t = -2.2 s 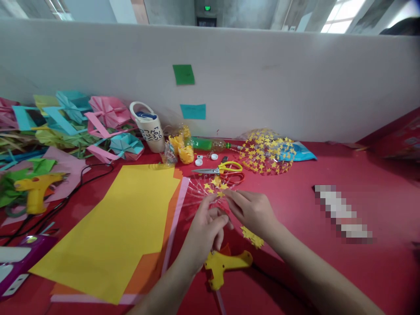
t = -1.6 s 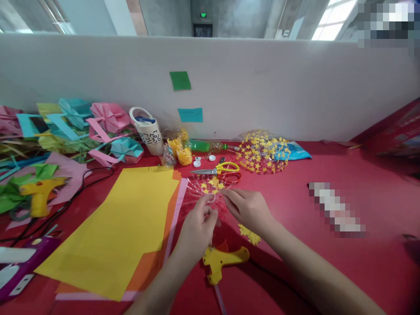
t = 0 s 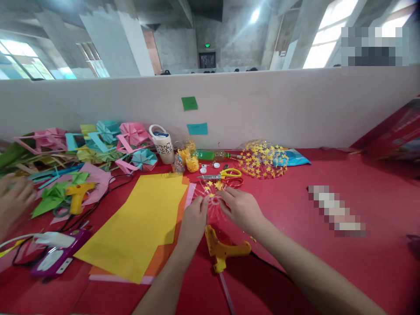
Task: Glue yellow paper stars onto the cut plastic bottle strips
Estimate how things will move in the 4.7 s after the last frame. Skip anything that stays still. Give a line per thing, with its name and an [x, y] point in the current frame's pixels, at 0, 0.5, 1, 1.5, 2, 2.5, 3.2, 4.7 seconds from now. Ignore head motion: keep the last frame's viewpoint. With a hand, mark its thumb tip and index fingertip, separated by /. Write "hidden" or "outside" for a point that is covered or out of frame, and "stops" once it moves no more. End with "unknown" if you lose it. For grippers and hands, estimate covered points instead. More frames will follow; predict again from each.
left hand: [207, 199]/[207, 209] [206, 197]/[204, 199] [200, 194]/[200, 195] [212, 198]/[214, 194] [207, 194]/[208, 186] [207, 200]/[209, 192] [215, 201]/[214, 198] [219, 197]/[219, 195]
right hand: [222, 200]/[220, 199] [220, 197]/[217, 191] [223, 209]/[219, 205] [223, 208]/[220, 203] [220, 215]/[214, 208] [228, 206]/[226, 206] [222, 194]/[218, 187] [224, 196]/[220, 196]

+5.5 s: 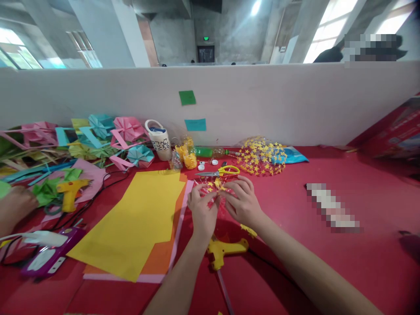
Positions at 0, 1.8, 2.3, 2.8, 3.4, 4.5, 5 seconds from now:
clear plastic bottle top cut into strips: [215, 192] [217, 197] [217, 196] [216, 184] [212, 185] [213, 189] [214, 190]
left hand: [217, 196]/[218, 194] [186, 191]/[188, 191] [206, 200]/[209, 196] [216, 193]/[212, 181] [216, 192]/[208, 185] [216, 194]/[208, 190] [213, 198]/[206, 191]
right hand: [226, 198]/[219, 194] [243, 185]/[244, 183] [228, 193]/[231, 193] [235, 183]/[234, 183] [251, 177]/[248, 178] [224, 205]/[221, 198] [232, 196]/[228, 196]

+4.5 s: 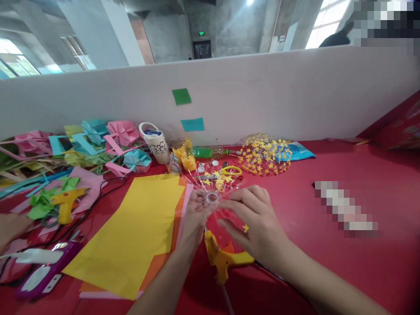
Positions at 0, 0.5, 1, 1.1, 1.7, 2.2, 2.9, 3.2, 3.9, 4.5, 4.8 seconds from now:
right hand: [225, 218]/[220, 210] [233, 208]/[229, 208] [231, 221]/[223, 220] [236, 222]/[224, 215] [226, 210]/[224, 209] [221, 216]/[220, 221] [229, 222]/[224, 215] [233, 213]/[227, 215] [229, 214]/[223, 210] [233, 210]/[229, 206] [231, 211]/[227, 208]

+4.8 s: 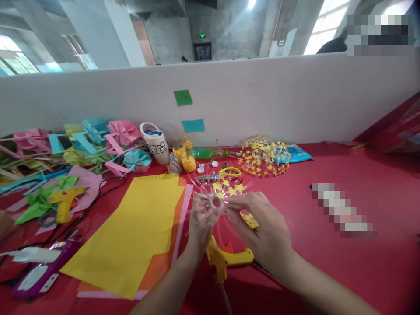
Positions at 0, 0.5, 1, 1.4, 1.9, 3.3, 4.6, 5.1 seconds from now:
left hand: [220, 207]/[209, 201] [217, 205]/[208, 200] [221, 208]/[211, 201] [220, 207]/[209, 201] [216, 202]/[204, 196] [203, 217]/[201, 192] [207, 202]/[209, 212] [219, 210]/[222, 217]
right hand: [231, 211]/[227, 207] [235, 214]/[229, 215] [234, 212]/[230, 211] [232, 213]/[226, 204] [260, 194]/[255, 188] [236, 194]/[237, 185] [250, 216]/[248, 213] [255, 205]/[255, 210]

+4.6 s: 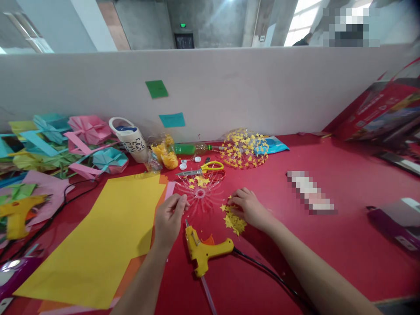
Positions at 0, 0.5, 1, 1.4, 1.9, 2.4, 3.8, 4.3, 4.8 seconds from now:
yellow hot glue gun: [201, 252] [201, 252] [201, 252] [201, 252] [197, 255] [222, 198] hidden [221, 207] [221, 206]
yellow paper star: hidden [231, 199] [217, 213] [202, 209] [170, 200] [205, 213] [181, 194] [186, 195] [186, 194]
left hand: [185, 198]/[187, 208] [196, 204]/[199, 212] [216, 213]/[217, 227] [200, 210]/[204, 218] [168, 202]/[170, 207] [206, 214]/[207, 224] [181, 198]/[183, 206] [184, 199]/[187, 205] [184, 200]/[187, 205]
right hand: [231, 208]/[230, 205] [235, 196]/[236, 201] [222, 217]/[217, 216] [219, 231]/[212, 227] [214, 259]/[205, 254] [211, 212]/[214, 206] unknown

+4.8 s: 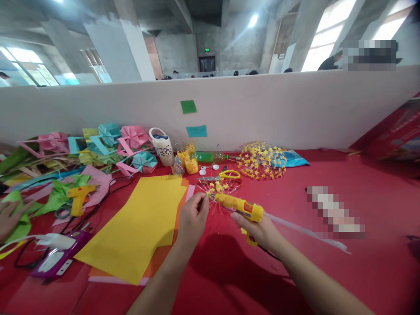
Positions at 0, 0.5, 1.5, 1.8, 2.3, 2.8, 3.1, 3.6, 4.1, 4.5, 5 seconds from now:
yellow hot glue gun: [241, 207] [240, 208] [216, 248] stops
yellow paper star: [209, 194] [210, 195] [215, 202] [223, 207] [231, 191] [224, 198] [222, 201] stops
left hand: [208, 199]/[210, 204] [208, 198]/[210, 204] [214, 204]/[216, 212] [220, 210]/[220, 217] [217, 197]/[218, 195] [221, 202]/[221, 197] [219, 201]/[219, 200] [221, 202]/[221, 201] stops
right hand: [232, 214]/[230, 218] [231, 214]/[230, 218] [226, 226]/[223, 226] [230, 207]/[223, 204] [236, 192]/[236, 195] [228, 199]/[228, 202] [226, 201]/[226, 203] [226, 200]/[225, 201] [226, 200]/[226, 202] [226, 200]/[226, 201] [224, 204]/[220, 203]

